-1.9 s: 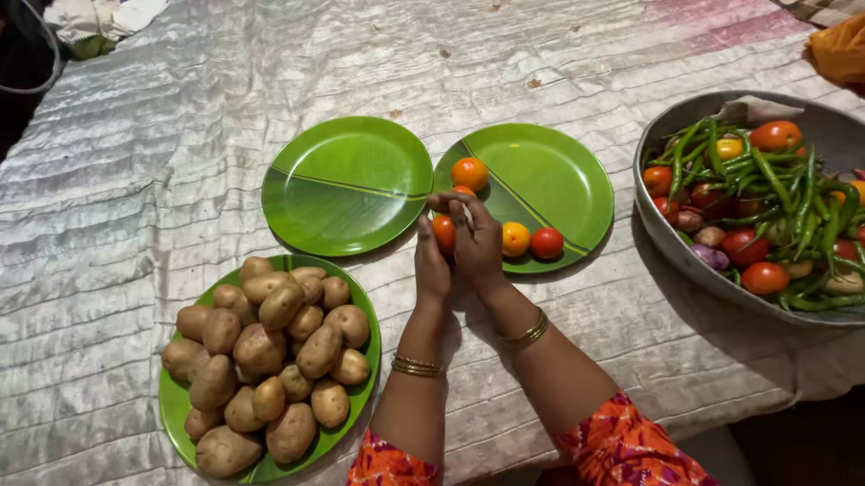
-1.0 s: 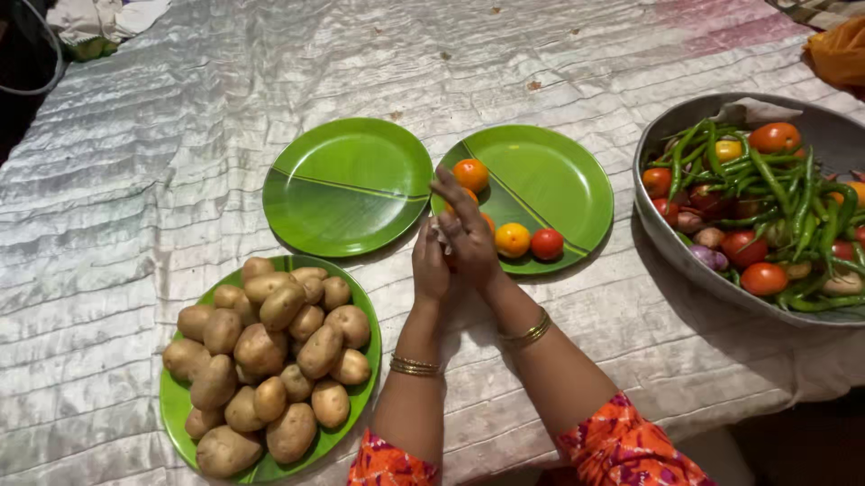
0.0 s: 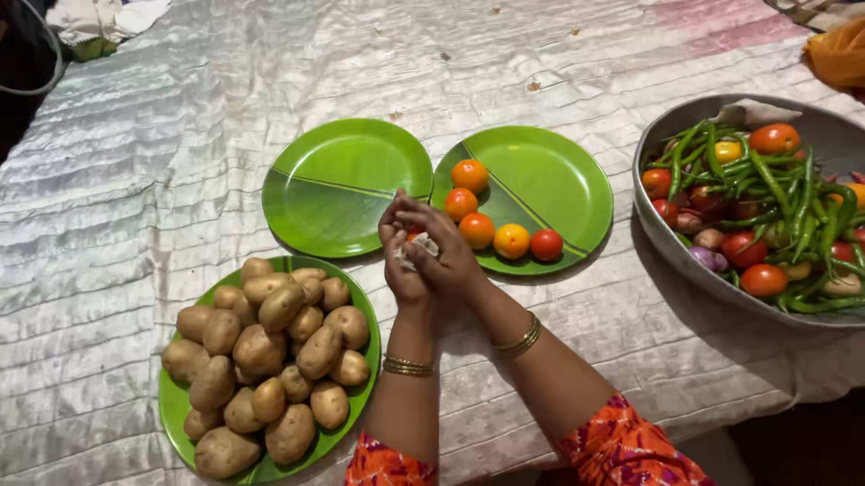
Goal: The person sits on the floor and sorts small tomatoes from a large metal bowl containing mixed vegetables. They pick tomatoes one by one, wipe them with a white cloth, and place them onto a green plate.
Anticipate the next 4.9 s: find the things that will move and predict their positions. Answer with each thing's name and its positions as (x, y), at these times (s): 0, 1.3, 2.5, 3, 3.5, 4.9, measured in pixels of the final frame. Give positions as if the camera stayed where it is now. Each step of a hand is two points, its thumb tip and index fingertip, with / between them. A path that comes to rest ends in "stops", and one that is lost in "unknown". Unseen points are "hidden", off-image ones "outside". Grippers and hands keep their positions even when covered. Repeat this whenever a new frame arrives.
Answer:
red-orange tomato: (415, 236) hidden hidden hidden (403, 265) hidden
small white cloth: (419, 250) (477, 206) (455, 227) (427, 255) (422, 270) (439, 237)
left hand: (398, 232)/(400, 201) (457, 235)/(488, 206) (438, 228)/(448, 195) (388, 231)/(411, 202) (372, 234)/(393, 208) (420, 226)/(442, 217)
right hand: (406, 248)/(401, 215) (483, 191)/(493, 171) (454, 213)/(454, 209) (433, 236)/(425, 239) (415, 265)/(404, 248) (421, 235)/(424, 217)

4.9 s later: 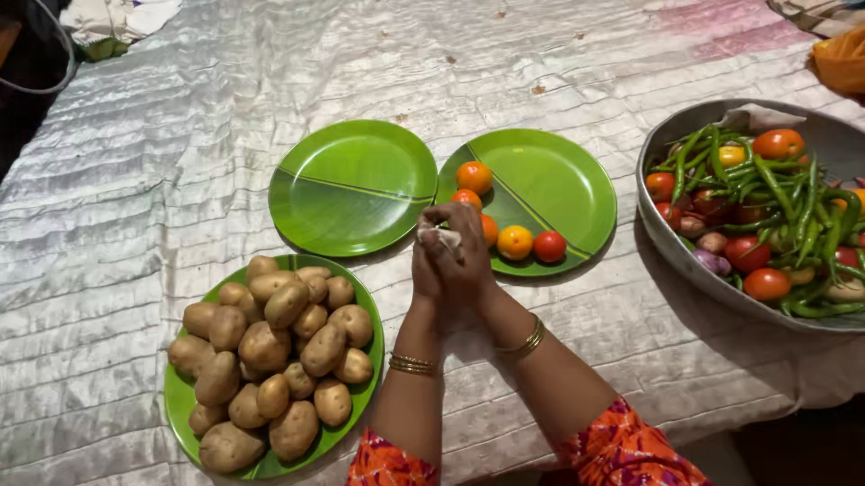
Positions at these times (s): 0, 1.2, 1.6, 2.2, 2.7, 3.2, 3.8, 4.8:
red-orange tomato: hidden hidden hidden (462, 245) (455, 242) (468, 253) hidden (462, 227)
small white cloth: (443, 236) (400, 218) (431, 223) (478, 230) (465, 232) (473, 234) hidden (478, 209)
left hand: (424, 226)/(446, 218) (383, 230)/(404, 217) (406, 232)/(427, 216) (434, 225)/(464, 225) (433, 228)/(465, 227) (459, 231)/(473, 232) (436, 231)/(453, 218) (451, 224)/(470, 234)
right hand: (425, 235)/(428, 217) (406, 259)/(392, 233) (407, 262)/(403, 232) (494, 207)/(462, 225) (473, 214)/(460, 224) (482, 207)/(475, 228) (433, 231)/(431, 212) (479, 201)/(469, 201)

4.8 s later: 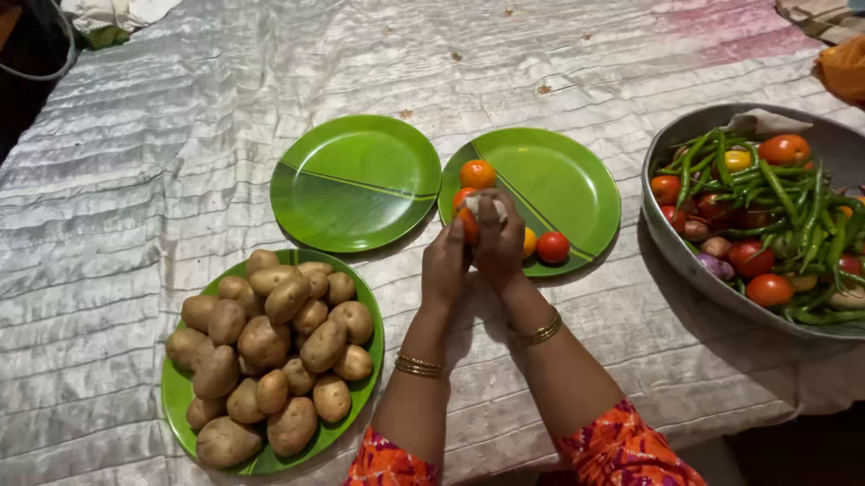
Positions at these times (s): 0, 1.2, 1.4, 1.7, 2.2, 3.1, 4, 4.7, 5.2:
red-orange tomato: (468, 224) (454, 227) (461, 229) (441, 240) (396, 246) (433, 253) (417, 258) (422, 232) (464, 216)
small white cloth: (484, 207) (474, 190) (472, 187) (434, 203) (396, 214) (433, 234) (411, 227) hidden hidden
left hand: (456, 221)/(474, 232) (423, 221)/(457, 222) (437, 224)/(459, 219) (419, 231)/(430, 214) (364, 243)/(383, 227) (412, 230)/(427, 223) (386, 240)/(394, 231) (387, 226)/(400, 200) (461, 222)/(451, 197)
right hand: (486, 199)/(475, 199) (474, 202)/(468, 193) (476, 203)/(471, 195) (454, 224)/(448, 212) (410, 267)/(403, 223) (429, 240)/(418, 225) (424, 246)/(413, 230) (413, 257)/(416, 204) (493, 197)/(469, 204)

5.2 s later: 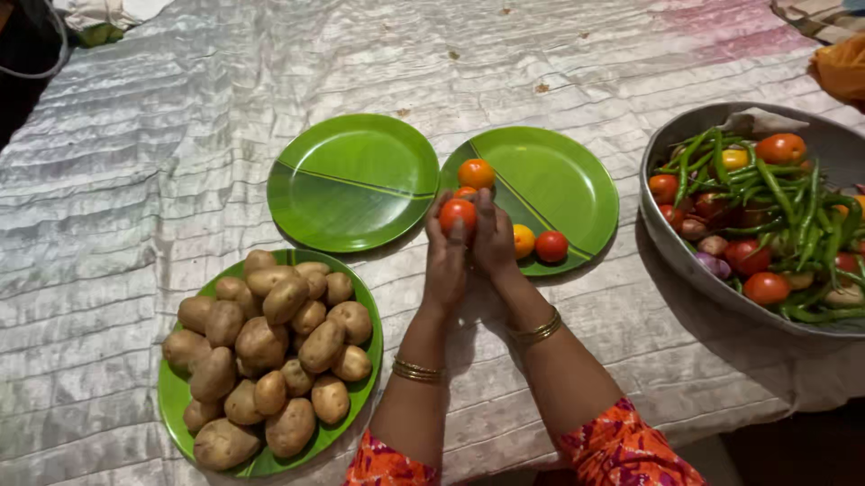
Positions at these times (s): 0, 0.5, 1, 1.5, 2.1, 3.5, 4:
red-orange tomato: (457, 216) (480, 224) (566, 220) (571, 224) (572, 226) (580, 229) (580, 229)
left hand: (454, 222)/(444, 196) (451, 228)/(458, 194) (505, 243)/(498, 209) (503, 242)/(498, 212) (504, 243)/(501, 216) (553, 297)/(555, 275) (553, 330)/(553, 302)
right hand: (486, 196)/(461, 203) (471, 231)/(477, 206) (557, 202)/(577, 218) (581, 199)/(575, 200) (582, 194)/(583, 194) (644, 183)/(653, 176) (642, 182)/(663, 184)

